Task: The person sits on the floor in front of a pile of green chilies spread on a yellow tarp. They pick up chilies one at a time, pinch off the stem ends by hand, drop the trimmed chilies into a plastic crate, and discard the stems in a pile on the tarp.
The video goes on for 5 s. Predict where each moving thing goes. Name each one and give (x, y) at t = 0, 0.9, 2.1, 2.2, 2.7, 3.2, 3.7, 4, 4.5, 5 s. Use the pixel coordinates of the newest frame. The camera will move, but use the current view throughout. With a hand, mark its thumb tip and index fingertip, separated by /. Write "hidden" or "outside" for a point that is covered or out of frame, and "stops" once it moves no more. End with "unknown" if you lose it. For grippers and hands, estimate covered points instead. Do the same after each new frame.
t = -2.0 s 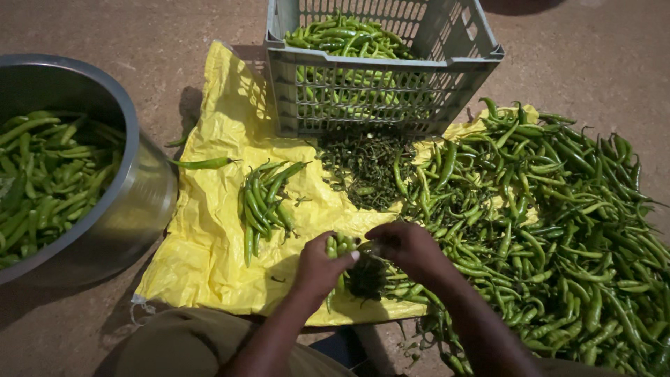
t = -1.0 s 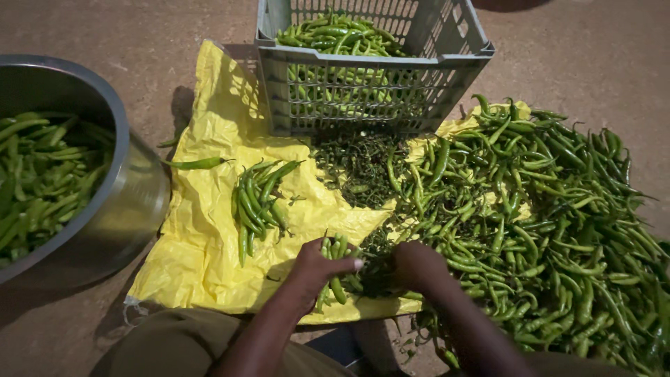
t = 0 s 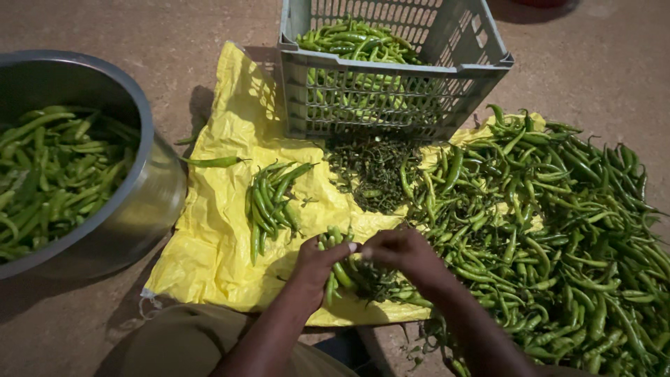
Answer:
bunch of green chilies: (339, 262) (350, 270) (343, 266) (343, 266) (345, 266) (351, 267) (347, 265) stops
left hand: (352, 244)/(345, 235) (366, 268)/(351, 246) (359, 255)/(353, 244) (361, 255)/(354, 246) (363, 265)/(356, 247) (372, 272)/(360, 251) (364, 268)/(358, 246) (364, 266)/(359, 243) (363, 266)/(353, 244) (362, 272)/(350, 249)
right hand: (364, 254)/(365, 254) (397, 239)/(403, 240) (365, 258)/(365, 246) (365, 256)/(360, 242) (369, 256)/(369, 256) (380, 251)/(382, 256) (373, 262)/(372, 257) (373, 257)/(375, 262) (373, 259)/(372, 258) (375, 254)/(372, 262)

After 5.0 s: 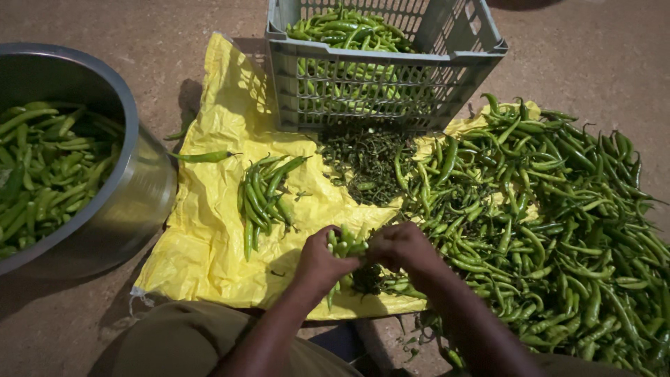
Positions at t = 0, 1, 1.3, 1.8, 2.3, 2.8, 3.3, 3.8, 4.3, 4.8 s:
bunch of green chilies: (344, 252) (333, 253) (336, 253) (333, 251) (321, 244) (326, 245) (331, 250) (330, 249) (325, 248) (333, 251)
left hand: (358, 264)/(346, 241) (349, 246)/(342, 238) (352, 246)/(346, 236) (349, 246)/(340, 228) (335, 232)/(330, 225) (341, 233)/(335, 225) (348, 241)/(340, 227) (347, 243)/(334, 227) (339, 236)/(328, 221) (348, 243)/(338, 232)
right hand: (371, 245)/(368, 253) (369, 248)/(374, 250) (366, 246)/(365, 250) (366, 248)/(368, 257) (363, 266)/(371, 265) (369, 237)/(367, 234) (359, 245)/(363, 250) (386, 234)/(393, 237) (384, 252)/(392, 258) (382, 228)/(382, 243)

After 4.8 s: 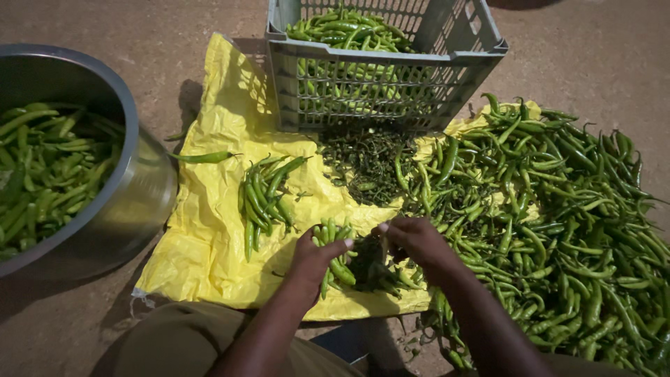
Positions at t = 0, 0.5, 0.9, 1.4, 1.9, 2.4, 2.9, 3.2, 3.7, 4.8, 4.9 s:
bunch of green chilies: (334, 251) (342, 256) (337, 256) (331, 253) (337, 260) (338, 261) (333, 252) (330, 250) (326, 247) (313, 235) (308, 232)
left hand: (348, 244)/(339, 232) (361, 256)/(350, 240) (353, 248)/(333, 230) (341, 234)/(344, 229) (354, 247)/(354, 253) (354, 251)/(353, 247) (346, 239)/(340, 234) (344, 236)/(338, 229) (333, 228)/(335, 229) (324, 226)/(322, 202) (315, 225)/(309, 200)
right hand: (382, 228)/(382, 243) (375, 234)/(374, 244) (385, 230)/(390, 236) (353, 262)/(355, 257) (373, 230)/(369, 233) (367, 247)/(371, 250) (368, 271)/(385, 269) (362, 280)/(381, 277) (359, 265)/(360, 263) (378, 253)/(389, 230) (378, 253)/(390, 229)

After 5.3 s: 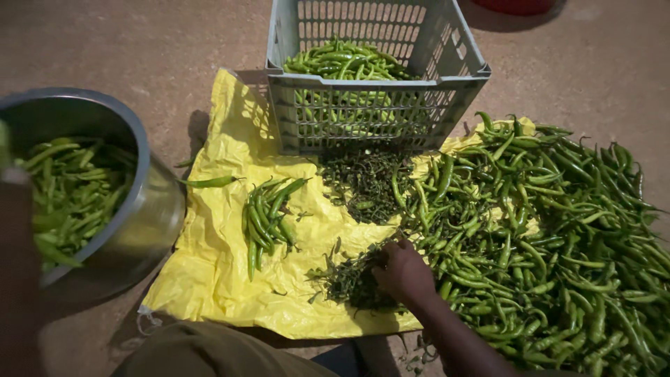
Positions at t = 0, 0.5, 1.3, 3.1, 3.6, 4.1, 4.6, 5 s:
left hand: (76, 217)/(24, 192) (304, 279)/(268, 235) (341, 323)/(326, 286) (330, 317)/(315, 290) (327, 317)/(313, 292) (327, 323)/(312, 296) (325, 327)/(311, 299) (325, 328)/(311, 301)
right hand: (376, 272)/(387, 250) (375, 273)/(385, 249) (376, 286)/(382, 270) unknown

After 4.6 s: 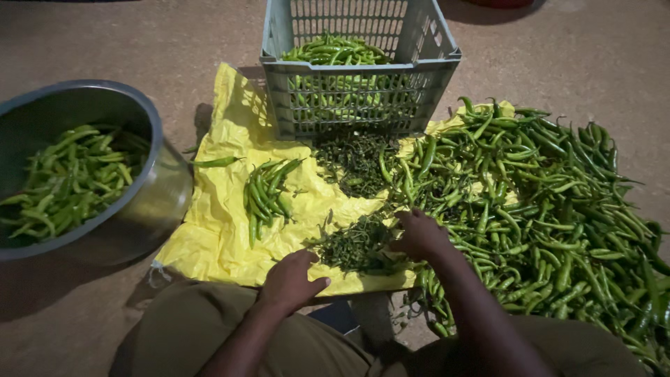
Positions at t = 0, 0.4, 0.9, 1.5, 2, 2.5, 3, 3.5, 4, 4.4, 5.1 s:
left hand: (327, 281)/(314, 260) (327, 282)/(314, 261) (327, 282)/(314, 262) (326, 282)/(313, 263) (324, 266)/(311, 249) (351, 237)/(346, 228) (368, 236)/(366, 228) (366, 232)/(361, 231) (358, 228)/(356, 221) (362, 224)/(364, 214) (363, 237)/(361, 229)
right hand: (389, 251)/(398, 216) (390, 250)/(398, 217) (392, 252)/(400, 219) (390, 246)/(398, 218) (437, 217)/(440, 198) (400, 239)/(412, 236) (377, 223)/(381, 231) (373, 223)/(377, 226) (381, 246)/(382, 243) (371, 234)/(371, 229) (391, 226)/(394, 229)

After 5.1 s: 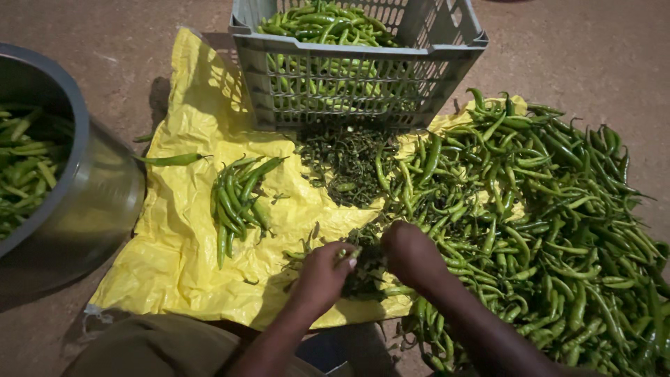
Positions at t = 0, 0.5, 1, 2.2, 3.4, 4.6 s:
small handful of green chilies: (350, 254) (344, 252) (351, 251) (351, 261) (333, 255) (352, 269)
left hand: (353, 262)/(350, 250) (356, 252)/(350, 251) (356, 258)/(351, 250) (361, 253)/(363, 264) (342, 240)/(338, 246) (358, 265)/(353, 269)
right hand: (385, 248)/(388, 251) (375, 260)/(374, 258) (370, 246)/(373, 241) (368, 254)/(364, 246) (362, 275)/(362, 268) (394, 226)/(398, 231)

